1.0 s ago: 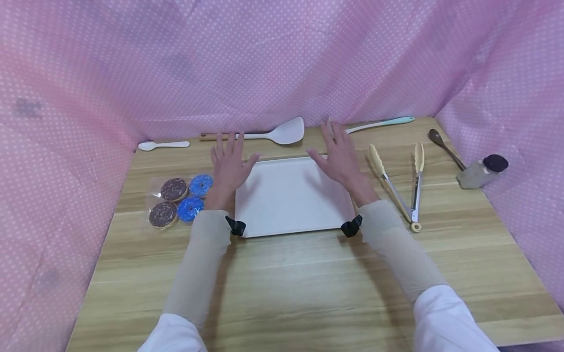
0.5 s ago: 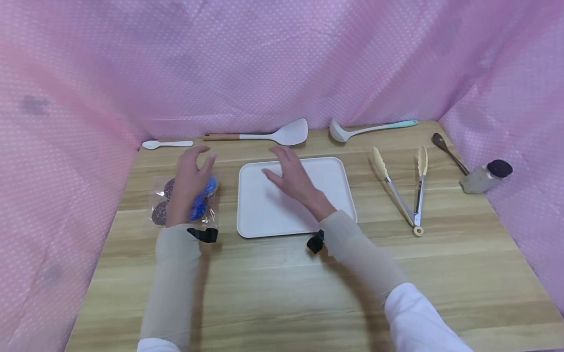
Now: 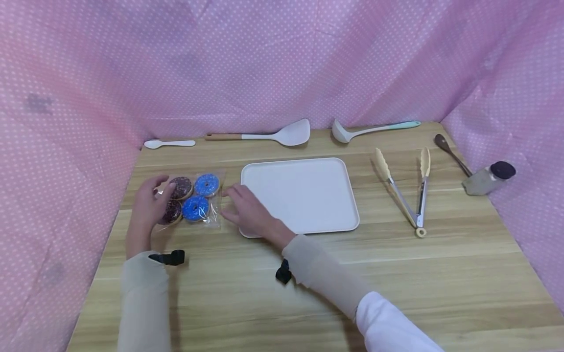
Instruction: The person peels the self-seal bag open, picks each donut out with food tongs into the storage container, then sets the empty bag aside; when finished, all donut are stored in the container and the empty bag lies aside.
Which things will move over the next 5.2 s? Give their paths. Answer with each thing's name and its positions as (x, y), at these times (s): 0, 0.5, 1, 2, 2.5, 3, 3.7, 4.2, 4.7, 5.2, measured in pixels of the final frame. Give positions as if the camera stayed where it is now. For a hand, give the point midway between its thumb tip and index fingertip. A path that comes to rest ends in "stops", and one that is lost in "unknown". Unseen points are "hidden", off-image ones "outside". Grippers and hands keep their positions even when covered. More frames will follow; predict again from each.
left hand: (164, 179) (165, 196) stops
right hand: (217, 205) (203, 225) (206, 222) (203, 211) (206, 209) (216, 203) (209, 196) (217, 192) (211, 186) (216, 186)

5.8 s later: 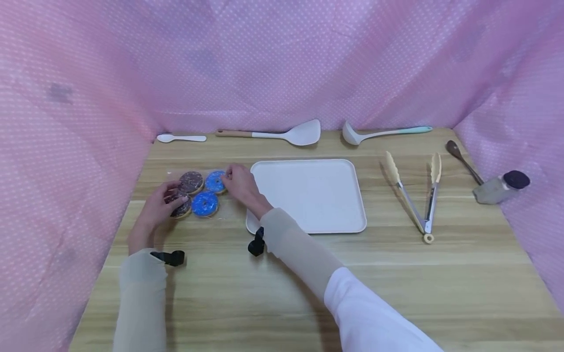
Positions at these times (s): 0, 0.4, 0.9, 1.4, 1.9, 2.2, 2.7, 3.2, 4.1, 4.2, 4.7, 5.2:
right hand: (221, 176) (226, 174) (231, 174) (228, 171) (235, 170) (240, 167) (238, 169) (241, 178) (229, 206) (229, 206) (228, 207) (241, 185)

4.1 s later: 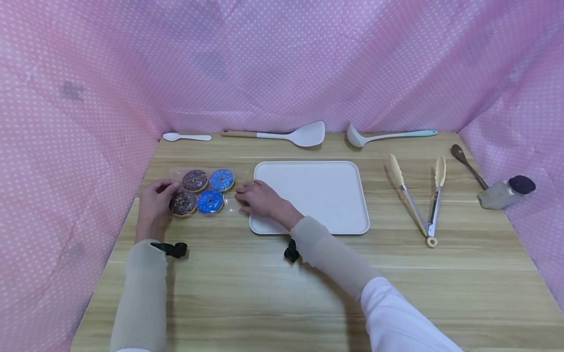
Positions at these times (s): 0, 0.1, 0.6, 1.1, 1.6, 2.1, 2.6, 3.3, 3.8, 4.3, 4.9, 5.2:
metal tongs with cream tips: (423, 198) (423, 198) (423, 198) (423, 198) (423, 198) (423, 198) (423, 198) (426, 200) (423, 195) (377, 179) (314, 182) (293, 186)
right hand: (233, 205) (234, 206) (233, 206) (246, 185) (295, 159) (365, 157) (419, 178) (424, 196) (422, 188) (376, 176) (314, 182) (291, 187)

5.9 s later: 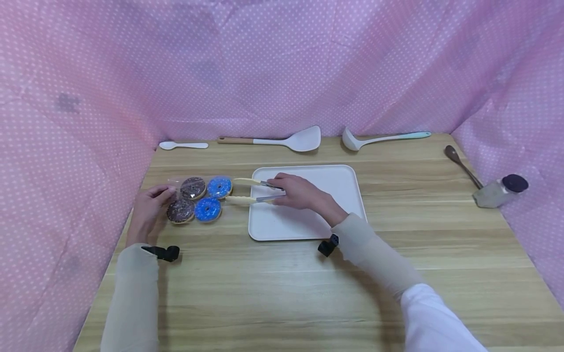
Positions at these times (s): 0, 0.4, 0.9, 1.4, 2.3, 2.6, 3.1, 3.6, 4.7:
light blue sprinkled donut: (219, 187) (219, 187) (219, 184) (225, 188) (268, 178) (281, 177) stops
metal tongs with cream tips: (266, 192) (261, 191) (256, 191) (264, 196) (308, 193) (320, 193) (322, 194) (299, 197) (256, 202)
right hand: (267, 193) (261, 192) (257, 194) (265, 199) (312, 197) (323, 197) (326, 197) (298, 200) (260, 203)

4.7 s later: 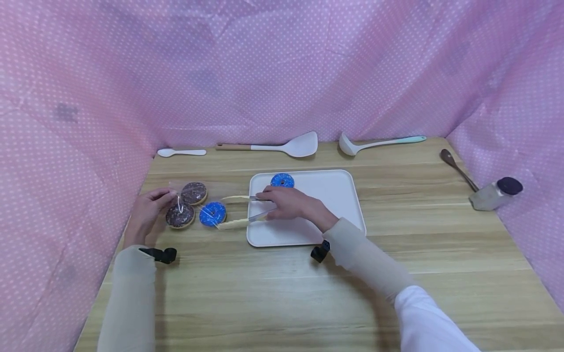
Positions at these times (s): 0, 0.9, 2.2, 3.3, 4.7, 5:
deep blue sprinkled donut: (213, 214) (226, 203) (312, 177) (313, 182) stops
metal tongs with cream tips: (254, 207) (270, 203) (354, 193) (310, 196) (238, 202) (232, 200)
right hand: (258, 209) (273, 203) (358, 194) (313, 198) (240, 206) (234, 205)

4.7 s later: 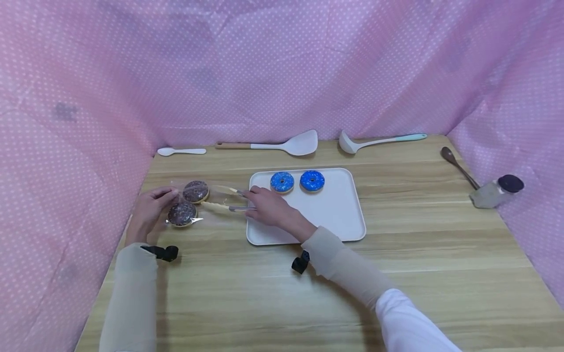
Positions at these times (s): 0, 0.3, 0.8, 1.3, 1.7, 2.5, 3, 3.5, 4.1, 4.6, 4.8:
chocolate sprinkled donut: (196, 192) (196, 192) (196, 192) (205, 191) (209, 194) (252, 200) (273, 204) (283, 206) stops
metal tongs with cream tips: (238, 200) (232, 199) (229, 199) (240, 201) (248, 204) (294, 213) (313, 216) (323, 218) (308, 207) (266, 204) (257, 203)
right hand: (239, 205) (233, 203) (231, 204) (241, 203) (250, 208) (298, 217) (319, 220) (330, 222) (311, 210) (269, 206) (262, 205)

